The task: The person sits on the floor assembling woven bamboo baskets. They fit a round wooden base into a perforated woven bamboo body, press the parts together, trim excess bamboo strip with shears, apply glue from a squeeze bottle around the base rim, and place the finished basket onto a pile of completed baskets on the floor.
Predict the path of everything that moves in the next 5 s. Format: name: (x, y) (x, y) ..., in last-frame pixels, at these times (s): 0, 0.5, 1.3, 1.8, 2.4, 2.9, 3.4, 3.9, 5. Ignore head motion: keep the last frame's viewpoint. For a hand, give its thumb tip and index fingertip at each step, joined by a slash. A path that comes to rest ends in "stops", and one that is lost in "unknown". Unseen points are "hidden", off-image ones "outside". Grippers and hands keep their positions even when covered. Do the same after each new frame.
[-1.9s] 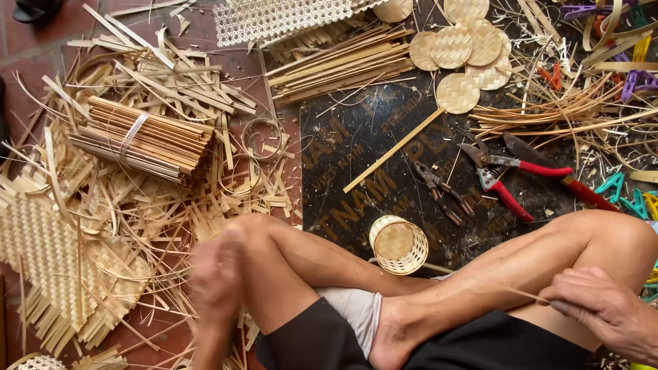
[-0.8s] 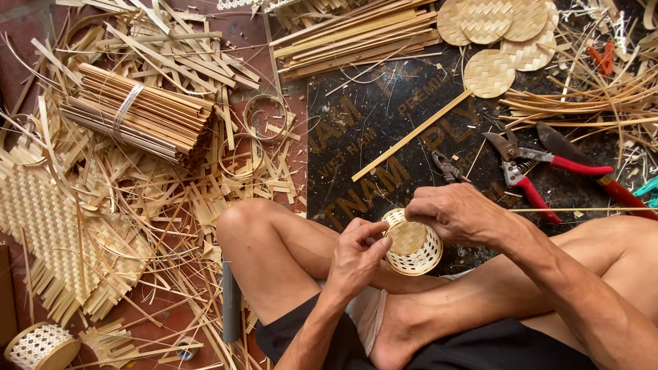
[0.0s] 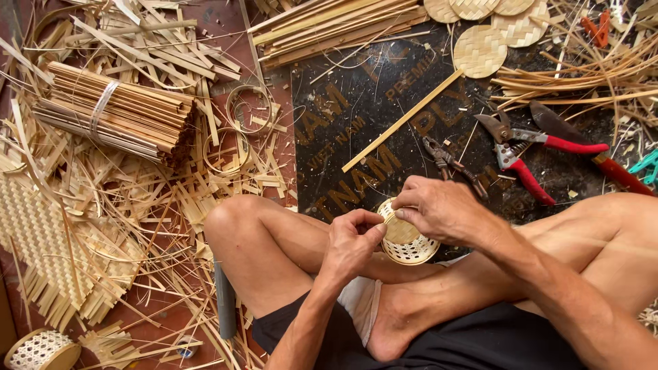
long thin bamboo strip: (560, 232) (579, 272) (477, 128) (488, 129) (504, 129) (565, 213) (407, 110) (418, 121) (434, 133)
left hand: (383, 225)/(382, 223) (393, 206)/(387, 209) (394, 229)/(390, 227) (396, 229)/(393, 227) (396, 230)/(389, 230) (395, 217)/(392, 215) (384, 233)/(382, 229) (392, 242)/(391, 237) (397, 247)/(393, 244)
right hand: (398, 213)/(396, 206) (389, 205)/(389, 204) (393, 215)/(393, 214) (390, 214)/(391, 212) (402, 213)/(414, 203) (395, 214)/(399, 208) (393, 226)/(390, 221) (385, 233)/(389, 235) (396, 214)/(402, 211)

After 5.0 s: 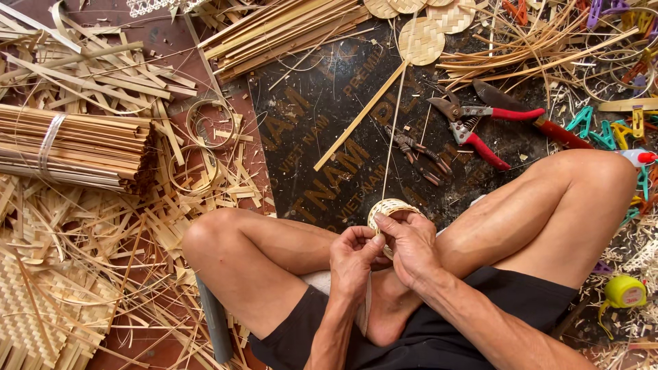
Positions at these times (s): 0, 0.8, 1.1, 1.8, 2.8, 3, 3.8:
small perforated woven bamboo basket: (394, 224) (396, 225) (396, 225) (405, 235) (390, 232) stops
long thin bamboo strip: (395, 121) (392, 112) (391, 109) (520, 159) (514, 188) (514, 188) (500, 191)
left hand: (380, 236)/(377, 235) (387, 241)/(383, 239) (386, 239)/(383, 237) (386, 242)/(381, 242) (369, 233)/(366, 233) (373, 218)/(369, 218) (369, 227)/(365, 228)
right hand: (374, 203)/(379, 199) (380, 212)/(383, 207) (380, 212)/(380, 210) (390, 221)/(399, 213) (379, 210)/(382, 206) stops

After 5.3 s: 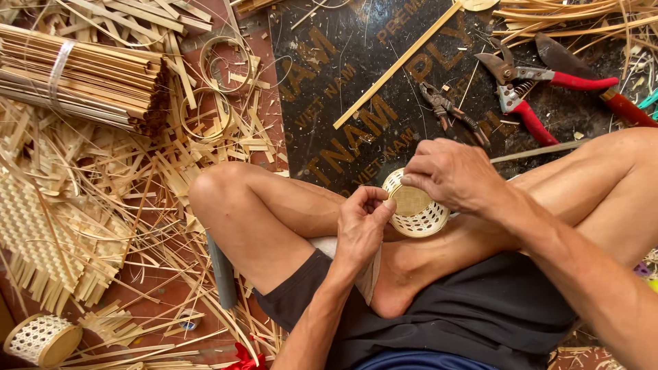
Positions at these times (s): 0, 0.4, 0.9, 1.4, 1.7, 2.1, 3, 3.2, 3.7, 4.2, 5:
small perforated woven bamboo basket: (414, 205) (414, 205) (410, 206) (408, 201) (408, 203) (408, 201) (404, 201) (403, 201) (402, 201) (375, 195) (408, 201)
long thin bamboo strip: (529, 153) (523, 152) (513, 155) (500, 117) (507, 158) (518, 142) (483, 108) (483, 120) (484, 132) (419, 133) (453, 135)
red-handled pruning shears: (521, 86) (521, 86) (521, 86) (521, 86) (521, 86) (521, 86) (521, 86) (521, 86) (521, 86) (521, 86) (557, 142)
left hand: (394, 201)/(390, 198) (398, 186)/(394, 182) (385, 202)/(382, 198) (388, 186)/(385, 183) (385, 197)/(382, 194) (394, 181)/(392, 179) (378, 190)/(379, 186) (379, 189)/(379, 186) (378, 189)/(378, 187) (356, 181)/(361, 171) (387, 190)/(392, 180)
right hand: (400, 179)/(407, 173) (394, 177)/(398, 169) (393, 180)/(402, 174) (399, 171)/(410, 165) (398, 179)/(406, 173) (406, 162)/(407, 157) (405, 167)/(413, 164) (401, 173)/(412, 170) (399, 180)/(411, 174) (433, 175)/(443, 157) (543, 169)/(520, 128)

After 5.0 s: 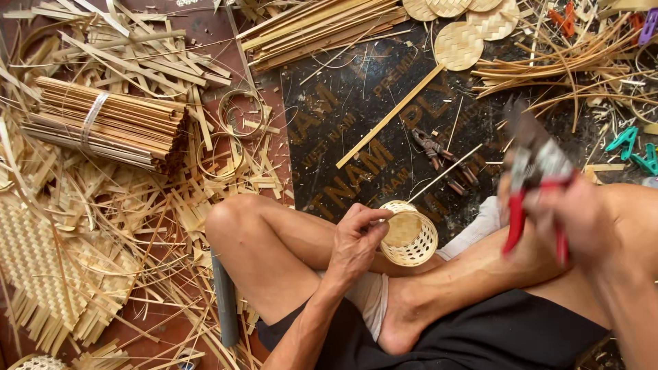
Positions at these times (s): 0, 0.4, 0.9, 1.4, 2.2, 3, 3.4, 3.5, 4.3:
long thin bamboo strip: (444, 174) (434, 173) (431, 171) (432, 171) (408, 138) stops
red-handled pruning shears: (537, 180) (459, 271) (452, 268) (457, 264) (464, 235) (454, 253) (448, 265) (448, 264) (461, 146)
right hand: (528, 203)/(504, 168) (453, 296)/(444, 271) (447, 288)/(443, 283) (454, 289)/(447, 269) (461, 261)/(454, 220) (450, 276)/(440, 260) (451, 286)/(439, 238) (452, 287)/(442, 237) (420, 186)/(418, 161)

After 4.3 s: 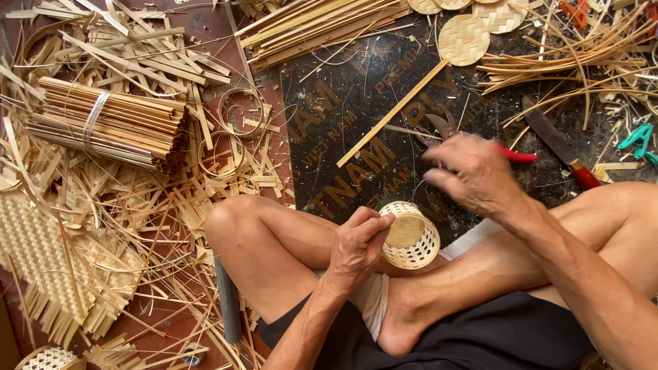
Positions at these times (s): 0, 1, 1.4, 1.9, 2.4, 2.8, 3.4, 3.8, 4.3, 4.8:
small perforated woven bamboo basket: (408, 236) (410, 238) (407, 239) (407, 244) (411, 250) (412, 251) (418, 249) (410, 241) (413, 235) (414, 235)
left hand: (388, 227)/(392, 217) (388, 225)/(394, 214) (383, 228)/(390, 219) (389, 233)/(386, 229) (398, 245)/(391, 245) (409, 265)/(401, 256) (407, 250)/(401, 241) (378, 236)/(382, 229) (371, 234)/(374, 221) (406, 219)/(402, 208)
right hand: (423, 184)/(421, 159) (413, 219)/(404, 210) (413, 231)/(404, 221) (408, 228)/(402, 225) (411, 243)/(410, 240) (429, 264)/(424, 250) (424, 250)/(420, 243) (423, 232)/(416, 218) (447, 206)/(437, 199) (409, 213)/(410, 214)

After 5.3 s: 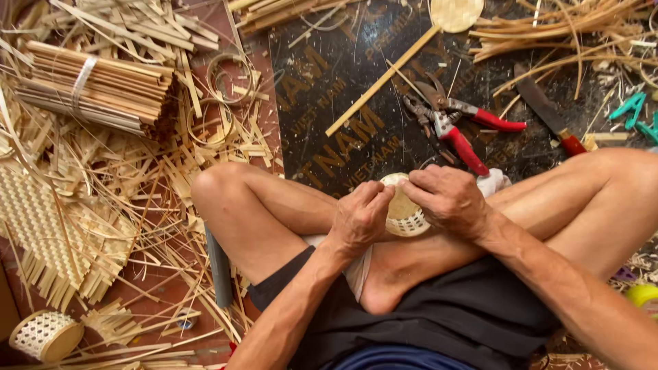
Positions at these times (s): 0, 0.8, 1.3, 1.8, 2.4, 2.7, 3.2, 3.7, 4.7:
small perforated woven bamboo basket: (404, 207) (388, 184) (388, 187) (386, 180) (380, 193) (373, 195) (361, 186) (425, 227) (447, 263)
glue squeeze bottle with red cap: hidden hidden hidden outside outside outside (657, 162) (625, 184) (520, 255)
left hand: (388, 200)/(394, 187) (361, 197)/(359, 177) (365, 201)/(363, 181) (364, 190)/(362, 171) (379, 221)/(352, 164) (382, 236)/(354, 168) (386, 238)/(351, 175) (437, 254)/(394, 188) (448, 298)/(414, 214)
right hand: (413, 197)/(402, 184) (420, 181)/(412, 169) (418, 190)/(410, 176) (412, 177)/(403, 164) (406, 180)/(397, 174) (425, 182)/(420, 169) (639, 141)/outside unknown

